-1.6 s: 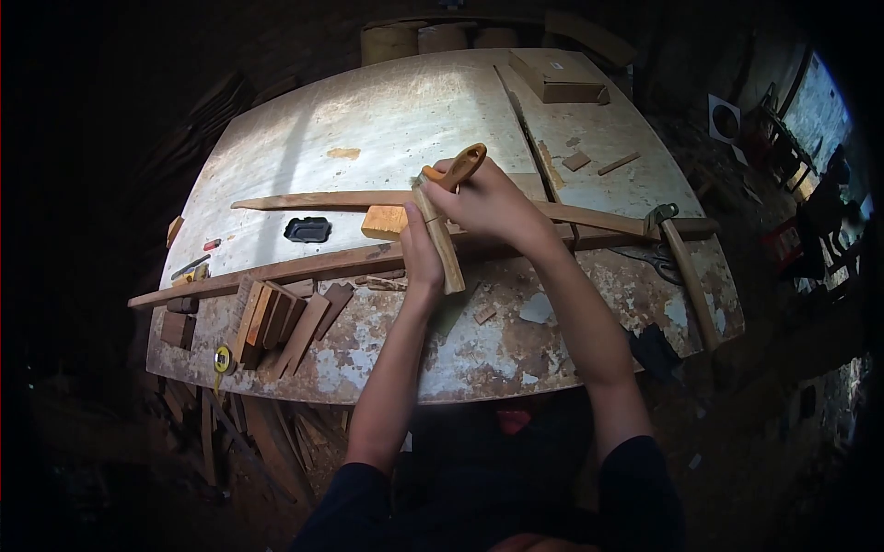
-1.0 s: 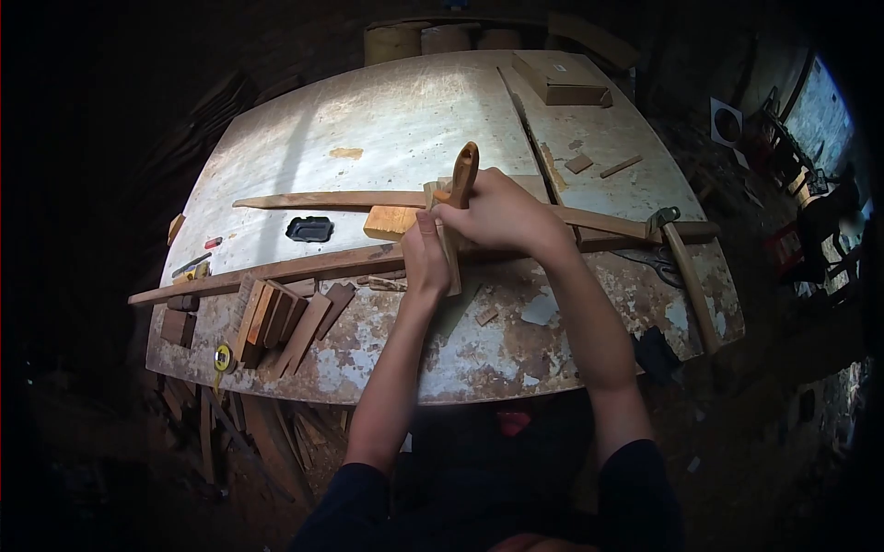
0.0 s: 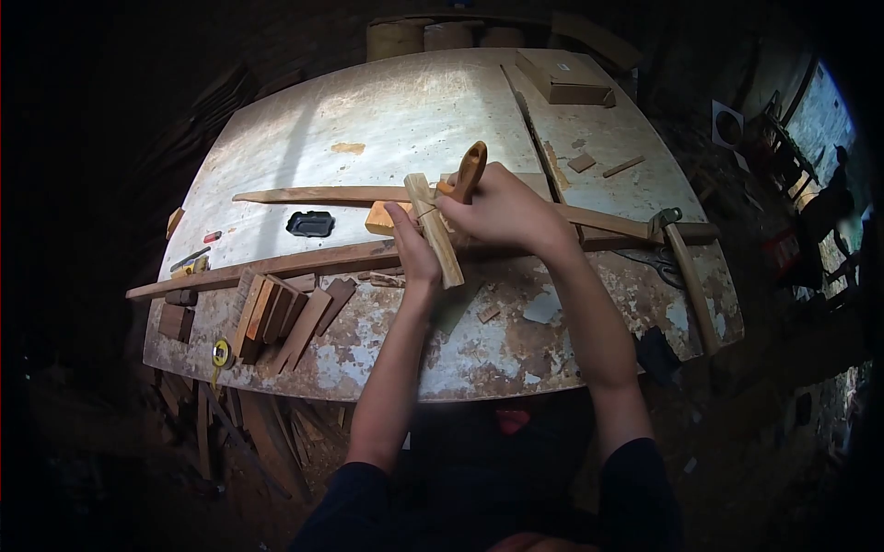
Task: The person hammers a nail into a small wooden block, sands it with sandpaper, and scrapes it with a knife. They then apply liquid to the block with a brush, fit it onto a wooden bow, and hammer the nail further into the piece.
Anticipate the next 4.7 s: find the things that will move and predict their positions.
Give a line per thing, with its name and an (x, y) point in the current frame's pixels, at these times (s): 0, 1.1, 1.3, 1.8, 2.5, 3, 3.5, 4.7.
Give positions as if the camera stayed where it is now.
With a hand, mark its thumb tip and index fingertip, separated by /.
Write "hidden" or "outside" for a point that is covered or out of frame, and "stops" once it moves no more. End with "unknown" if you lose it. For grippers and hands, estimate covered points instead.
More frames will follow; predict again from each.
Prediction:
small wooden block with a nail: (434, 230) (417, 228) (428, 241) (435, 246) (415, 238) (423, 239) (433, 241) (453, 243)
orange-handled paintbrush: (461, 182) (469, 206) (441, 188) (449, 184) (440, 222) (443, 216) (458, 183) (504, 205)
left hand: (385, 204)/(439, 202) (385, 192)/(433, 195) (385, 194)/(429, 192) (398, 197)/(430, 200) (380, 201)/(413, 194) (386, 204)/(424, 201) (396, 199)/(436, 197) (413, 200)/(451, 204)
right hand: (440, 221)/(452, 224) (442, 238)/(442, 220) (417, 228)/(421, 214) (421, 210)/(430, 202) (424, 248)/(436, 244) (423, 243)/(436, 241) (424, 207)/(440, 214) (453, 215)/(461, 223)

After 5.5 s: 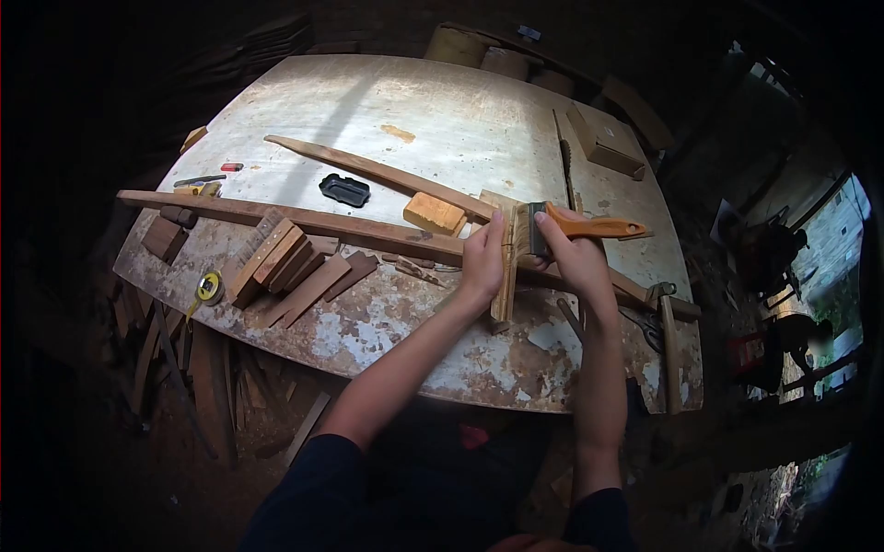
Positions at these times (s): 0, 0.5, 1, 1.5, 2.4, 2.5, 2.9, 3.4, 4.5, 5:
small wooden block with a nail: (506, 262) (504, 268) (504, 279) (503, 277) (511, 284) (515, 285) (510, 286) (510, 290) stops
orange-handled paintbrush: (573, 228) (570, 237) (578, 246) (575, 261) (545, 294) (571, 259) (537, 306) (540, 305) (574, 267) (568, 274)
left hand: (493, 210)/(518, 228) (493, 209)/(518, 235) (521, 221)/(536, 252) (513, 219)/(543, 244) (499, 212)/(545, 247) (506, 213)/(551, 255) (504, 212)/(545, 251) (508, 216)/(548, 254) (513, 215)/(558, 262) (516, 217)/(556, 261)
right hand: (530, 221)/(527, 227) (540, 224)/(530, 233) (548, 245)/(551, 257) (546, 257)/(546, 250) (522, 300)/(522, 286) (554, 262)/(557, 254) (524, 302)/(524, 288) (519, 317)/(516, 302) (548, 275)/(547, 258) (547, 282)/(544, 264)

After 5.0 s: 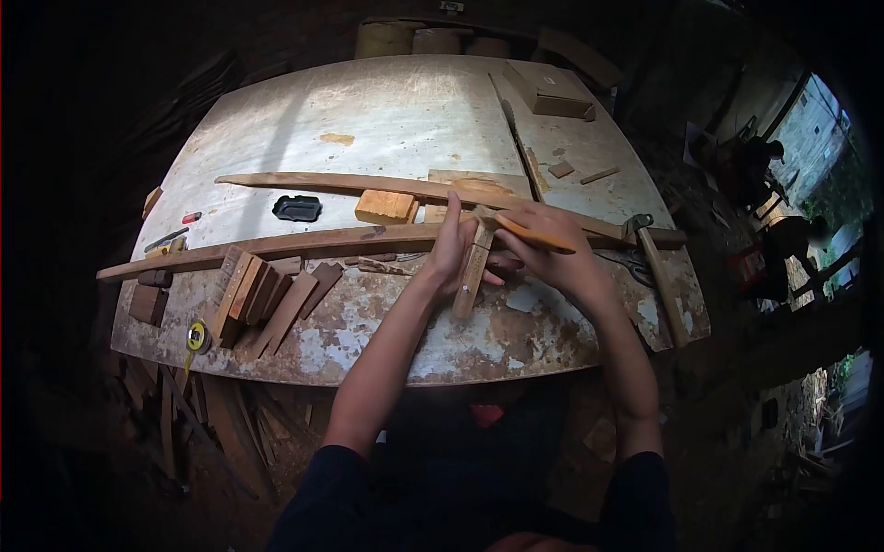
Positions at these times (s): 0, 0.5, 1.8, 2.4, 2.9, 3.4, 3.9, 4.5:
small wooden block with a nail: (477, 264) (455, 257) (475, 258) (472, 256) (490, 285) stops
orange-handled paintbrush: (522, 230) (523, 307) (520, 289) (529, 277) (555, 262) (564, 258) (531, 284) (508, 319)
left hand: (454, 188)/(512, 221) (410, 193)/(434, 196) (467, 196)/(508, 204) (458, 196)/(501, 201) (502, 222)/(527, 241) (487, 208)/(535, 245) (482, 210)/(521, 242) (491, 209)/(531, 243)
right hand: (502, 244)/(495, 227) (506, 282)/(507, 259) (497, 291)/(491, 268) (503, 271)/(501, 250) (529, 266)/(529, 249) (540, 250)/(541, 228) (515, 294)/(505, 264) (513, 308)/(497, 283)

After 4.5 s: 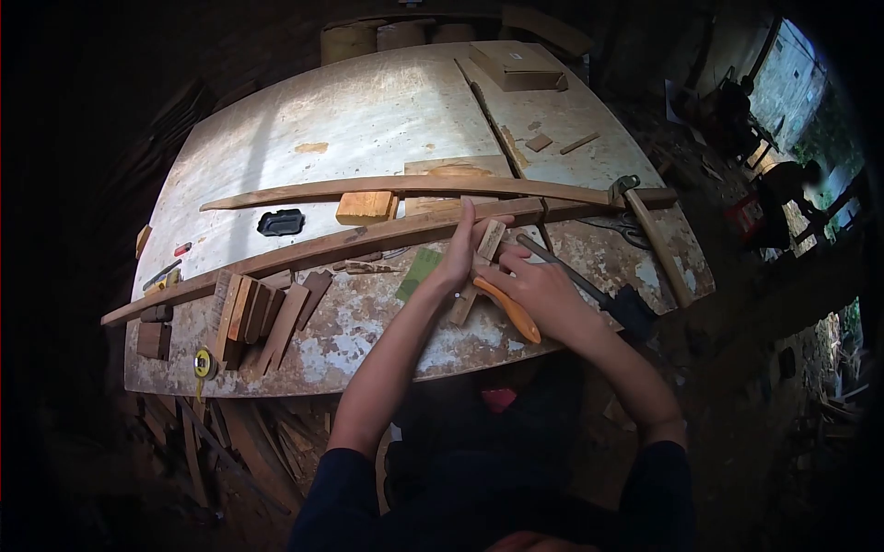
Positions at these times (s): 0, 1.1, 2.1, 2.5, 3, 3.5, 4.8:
small wooden block with a nail: (478, 272) (484, 282) (509, 280) (509, 273) (513, 268) (506, 274) (498, 283)
orange-handled paintbrush: (503, 301) (534, 262) (484, 168) stops
left hand: (465, 192)/(515, 221) (493, 214)/(512, 238) (494, 208)/(519, 229) (474, 201)/(506, 216) (493, 212)/(496, 205) (495, 260)/(476, 228) (371, 286)/(366, 261)
right hand: (502, 290)/(482, 266) (517, 270)/(496, 246) (565, 233)/(571, 225) (508, 307)/(527, 278) (527, 302)/(539, 275) (538, 303)/(537, 283) (523, 308)/(523, 293)

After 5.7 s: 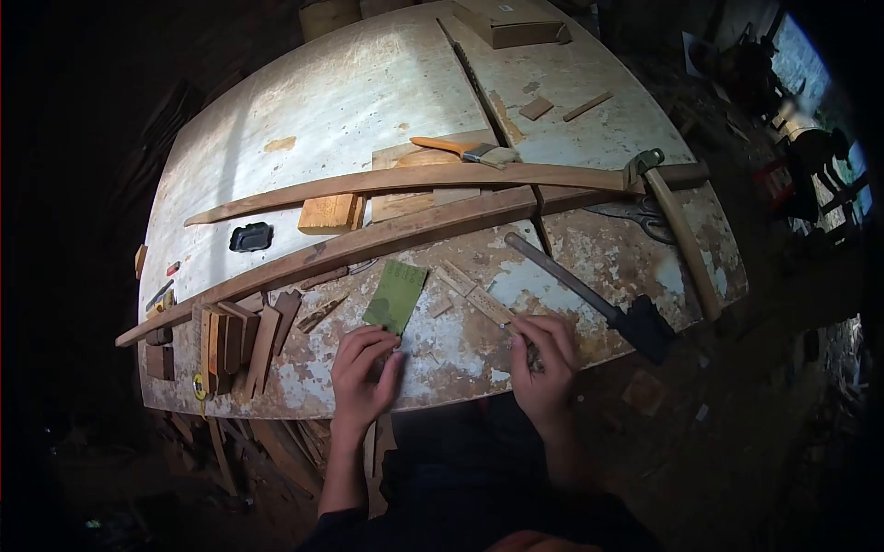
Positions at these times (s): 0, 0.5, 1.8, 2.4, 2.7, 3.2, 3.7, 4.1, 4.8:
small wooden block with a nail: (482, 302) (486, 303) (486, 303) (486, 303) (486, 303) (486, 303) (486, 303) (486, 303) (482, 327)
saw blade with black wrapped handle: (591, 297) (591, 297) (596, 283) (552, 289) stops
claw hammer with wooden handle: (682, 230) (682, 230) (682, 230) (675, 220) (678, 216) (653, 329) (596, 298) (601, 298) (604, 300)
left hand: (401, 357)/(397, 346) (418, 378)/(417, 357) (413, 371)/(412, 356) (416, 371)/(413, 358) (413, 368)/(410, 356) (428, 361)/(418, 362) (429, 358)/(422, 354) (448, 331)/(437, 325) (437, 345)/(434, 341)
right hand: (517, 337)/(517, 322) (639, 330)/(656, 310) (627, 346)/(642, 342) (685, 253)/(704, 237) (684, 253)/(698, 242) (639, 340)/(626, 313) (575, 320)/(573, 306) (580, 321)/(578, 307) (581, 325)/(579, 309)

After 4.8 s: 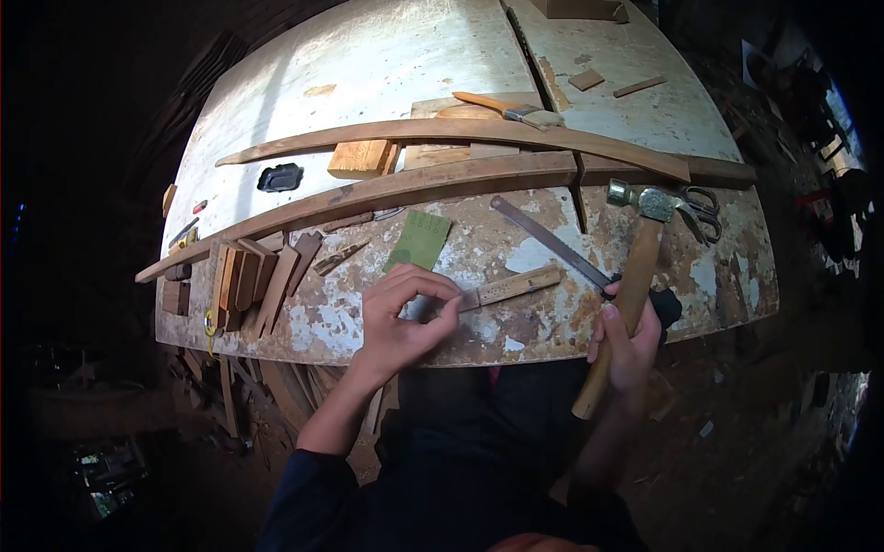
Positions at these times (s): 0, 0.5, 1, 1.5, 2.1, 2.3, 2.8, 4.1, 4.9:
small wooden block with a nail: (503, 290) (503, 288) (506, 287) (507, 283) (473, 292) stops
claw hammer with wooden handle: (634, 283) (631, 278) (631, 275) (628, 275) (576, 312) (523, 342) (541, 365) (504, 349) (520, 354)
small metal nail: (460, 297) (477, 295) (485, 288) (494, 289) (478, 278) (476, 280) (473, 277) (473, 287) (472, 285)
left hand: (452, 301)/(449, 296) (468, 301)/(473, 291) (471, 296)/(480, 283) (477, 299)/(487, 286) (478, 292)/(479, 258) (478, 296)/(475, 255) (473, 297)/(470, 254) (476, 300)/(472, 259) (478, 301)/(473, 263)
right hand: (607, 305)/(607, 288) (608, 304)/(609, 285) (607, 303)/(609, 285) (605, 303)/(606, 285) (567, 379)/(574, 326) (524, 400)/(541, 342) (527, 430)/(551, 364) (515, 404)/(548, 354) (525, 406)/(552, 348)

